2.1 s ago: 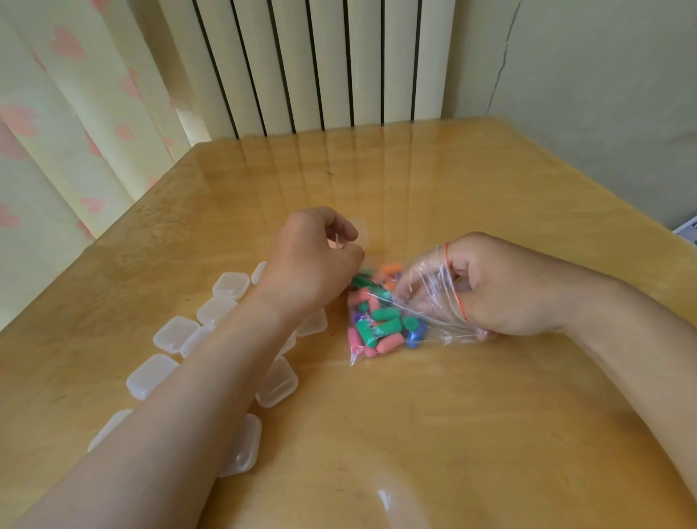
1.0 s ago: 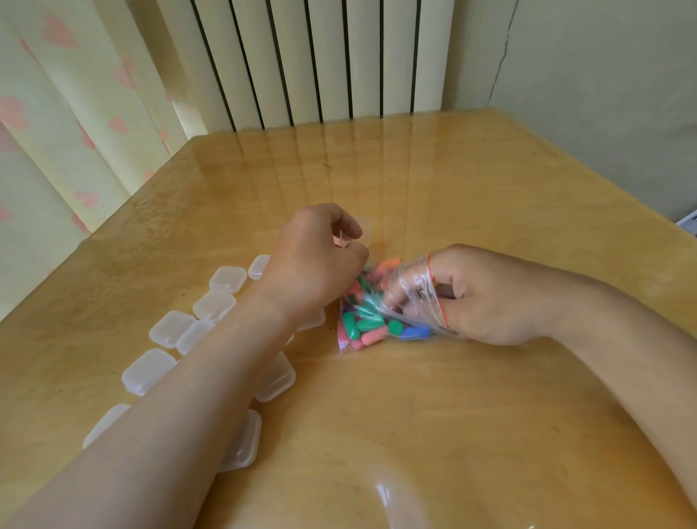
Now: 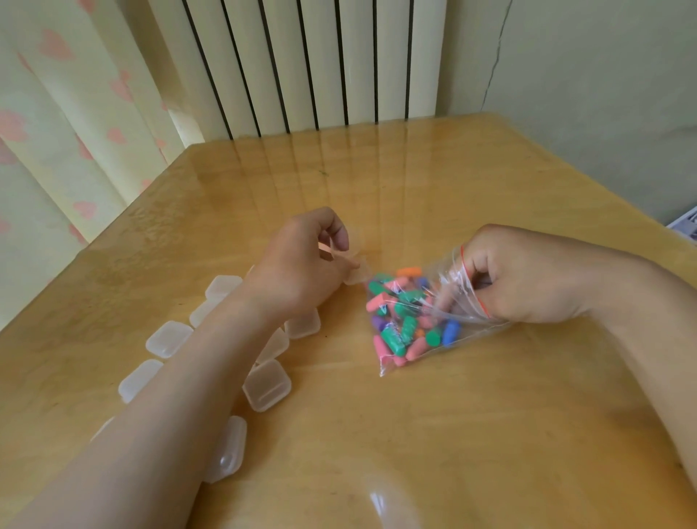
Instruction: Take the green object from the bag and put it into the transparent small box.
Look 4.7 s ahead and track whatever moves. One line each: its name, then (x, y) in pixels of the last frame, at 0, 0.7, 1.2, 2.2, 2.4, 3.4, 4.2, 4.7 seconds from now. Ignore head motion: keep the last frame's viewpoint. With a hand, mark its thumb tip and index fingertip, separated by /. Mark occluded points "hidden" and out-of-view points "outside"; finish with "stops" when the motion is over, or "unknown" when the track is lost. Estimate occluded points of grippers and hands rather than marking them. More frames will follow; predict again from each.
clear zip bag of colorful earplugs: (423, 312) (433, 313) (442, 306) (428, 235) (427, 239) (424, 247) (422, 253) (425, 255)
left hand: (353, 261)/(341, 247) (354, 271)/(339, 257) (339, 253)/(340, 249) (394, 276)/(407, 257) (393, 283)/(412, 256) (374, 282)/(385, 248) (381, 238)/(389, 237) (380, 231)/(388, 239)
right hand: (436, 312)/(426, 321) (442, 311)/(433, 312) (450, 297)/(416, 275) (441, 228)/(457, 224) (434, 255)/(450, 239) (443, 238)/(445, 234) (441, 250)/(440, 238) (439, 244)/(434, 239)

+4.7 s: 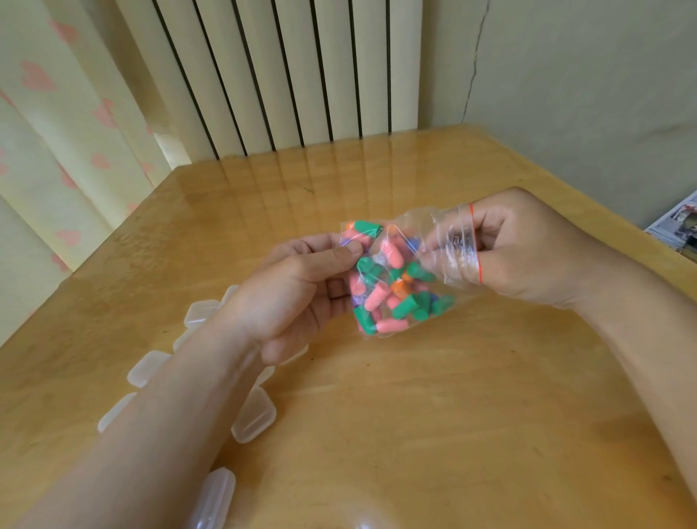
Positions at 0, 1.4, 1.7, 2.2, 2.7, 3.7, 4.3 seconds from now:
clear zip bag of colorful earplugs: (407, 273) (397, 330) (404, 333) (422, 328) (429, 331) (399, 346) (399, 346)
small transparent hinged box: hidden hidden hidden (328, 267) (328, 267) (328, 278) (370, 252)
pale peach foam earplug: hidden hidden (416, 310) (423, 311) (442, 229) (400, 272) (398, 251)
left hand: (360, 251)/(371, 257) (369, 288)/(367, 291) (367, 283)/(366, 293) (433, 350)/(424, 292) (428, 358)/(412, 333) (335, 292)/(332, 276) (361, 283)/(362, 276)
right hand: (418, 263)/(412, 258) (405, 315)/(420, 306) (408, 322)/(421, 315) (428, 317)/(435, 313) (454, 234)/(465, 237) (395, 275)/(378, 265) (405, 254)/(397, 249)

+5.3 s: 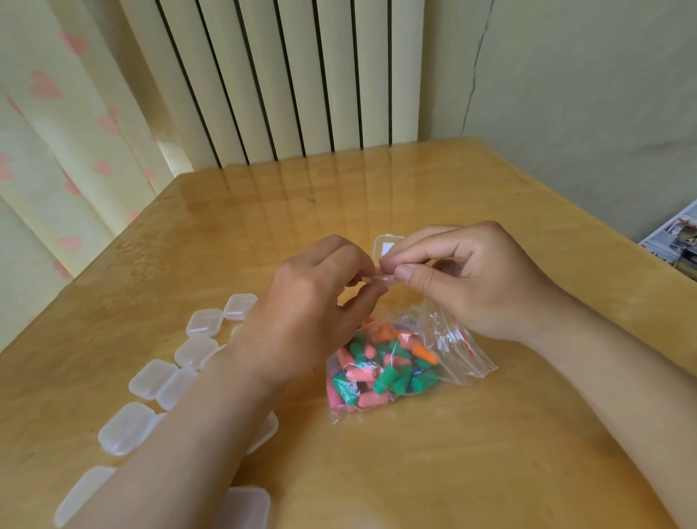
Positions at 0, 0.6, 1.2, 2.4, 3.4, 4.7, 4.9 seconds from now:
small transparent hinged box: (384, 265) (380, 260) (390, 269) (341, 268) hidden hidden hidden
small transparent hinged box: (282, 354) (282, 354) (282, 354) (282, 354) (282, 354) (383, 264) (384, 264)
left hand: (383, 280)/(367, 272) (382, 278)/(370, 270) (387, 284)/(377, 263) (286, 279)/(287, 257) (266, 276)/(278, 246) (379, 272)/(372, 263) (380, 278)/(372, 267)
right hand: (399, 270)/(384, 268) (402, 278)/(407, 191) (394, 280)/(386, 240) (339, 272)/(337, 260) (285, 352)/(282, 331) (384, 268)/(373, 255) (386, 278)/(370, 252)

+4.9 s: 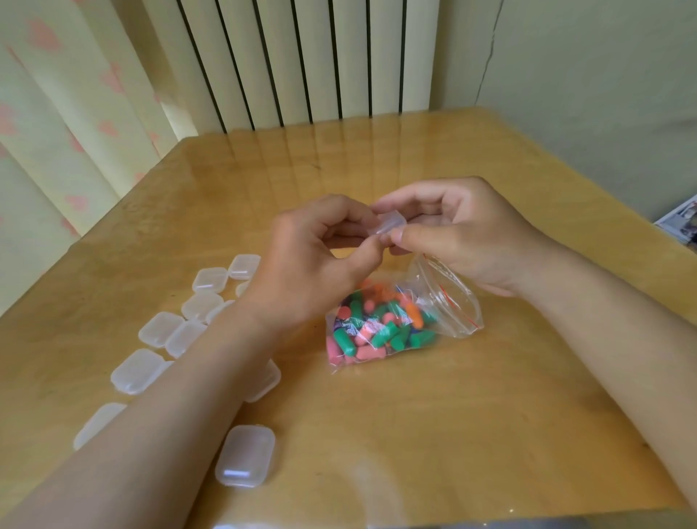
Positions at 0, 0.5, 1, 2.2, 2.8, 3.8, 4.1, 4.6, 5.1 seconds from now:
clear zip bag of colorful earplugs: (396, 315) (396, 315) (393, 315) (403, 291) (400, 292) (398, 299) (398, 299) (396, 293) (387, 299)
small transparent hinged box: (388, 225) (374, 228) (363, 247) (372, 269) (374, 269) (395, 259) (395, 254) (370, 246) (369, 246)
green foam earplug: hidden hidden hidden hidden hidden (397, 249) (387, 252) (373, 256) (373, 256)
left hand: (383, 239)/(376, 228) (339, 195)/(343, 186) (341, 211)/(361, 204) (353, 232)/(375, 231) (356, 231)/(376, 233) (378, 232)/(386, 202) (384, 242)/(386, 202) (363, 254)/(365, 209) (362, 254)/(362, 220)
right hand: (390, 239)/(375, 212) (382, 257)/(363, 203) (440, 279)/(422, 264) (429, 271)/(452, 280) (442, 281)/(429, 282) (404, 246)/(386, 229) (393, 246)/(384, 211) (422, 277)/(443, 282) (418, 274)/(403, 284)

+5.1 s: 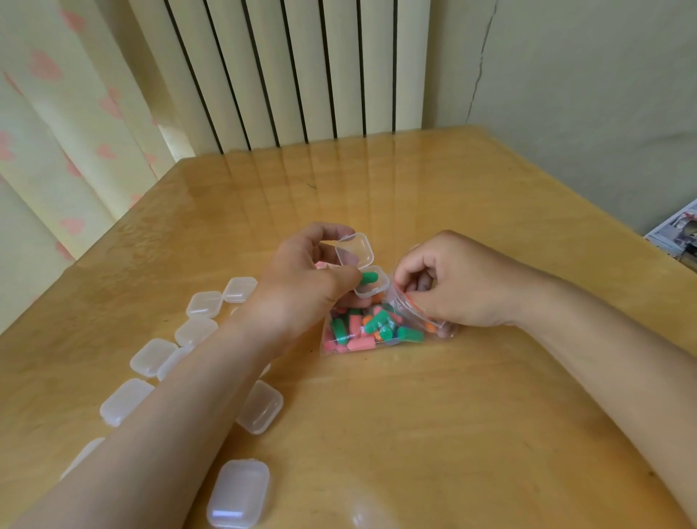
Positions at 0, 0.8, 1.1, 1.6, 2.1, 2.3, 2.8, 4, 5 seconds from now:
small transparent hinged box: (364, 268) (366, 269) (364, 269) (366, 268) (380, 262) (377, 258) (378, 259) (384, 244) (381, 251)
green foam earplug: (368, 278) (371, 279) (370, 279) (371, 276) (385, 271) (378, 267) (377, 271) (382, 245) (385, 251)
green foam earplug: hidden hidden (401, 291) (426, 238) (400, 255) (389, 265) (381, 270) (385, 247) (387, 253)
left hand: (357, 277)/(357, 242) (361, 279)/(361, 243) (360, 277)/(359, 241) (362, 274)/(357, 232) (372, 267)/(367, 232) (371, 263)/(365, 227) (372, 266)/(370, 230) (375, 265)/(383, 232) (373, 258)/(374, 245)
right hand: (414, 295)/(399, 306) (414, 286)/(410, 299) (417, 275)/(416, 294) (440, 234)/(428, 237) (407, 244)/(384, 241) (404, 251)/(389, 252) (393, 267)/(378, 250) (390, 252)/(377, 194) (388, 260)/(381, 245)

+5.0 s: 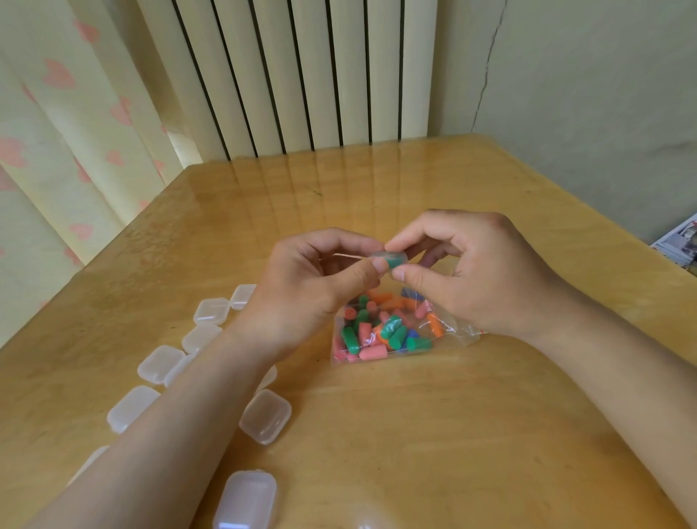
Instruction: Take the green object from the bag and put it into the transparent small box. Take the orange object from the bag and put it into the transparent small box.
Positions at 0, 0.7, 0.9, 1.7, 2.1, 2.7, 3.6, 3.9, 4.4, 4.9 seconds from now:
small transparent hinged box: (389, 261) (385, 252) (380, 262) stops
green foam earplug: (393, 261) (385, 249) (380, 259) stops
green foam earplug: (395, 263) (385, 256) (380, 266) stops
small transparent hinged box: hidden hidden hidden hidden (282, 295) (371, 265) (384, 249) (368, 244) (386, 264) (394, 280)
left hand: (381, 268)/(382, 255) (290, 244)/(308, 220) (298, 248)/(315, 225) (286, 267)/(298, 242) (289, 296)/(299, 261) (377, 285)/(386, 244) (387, 256)/(384, 237) (343, 220)/(343, 212) (371, 251)/(369, 234) (384, 275)/(382, 248)
right hand: (396, 270)/(389, 255) (395, 256)/(386, 243) (389, 264)/(381, 252) (385, 259)/(373, 247) (392, 257)/(382, 244) (378, 268)/(369, 243) (395, 265)/(381, 241) (393, 268)/(376, 246) (464, 302)/(465, 305) (436, 317)/(440, 320)

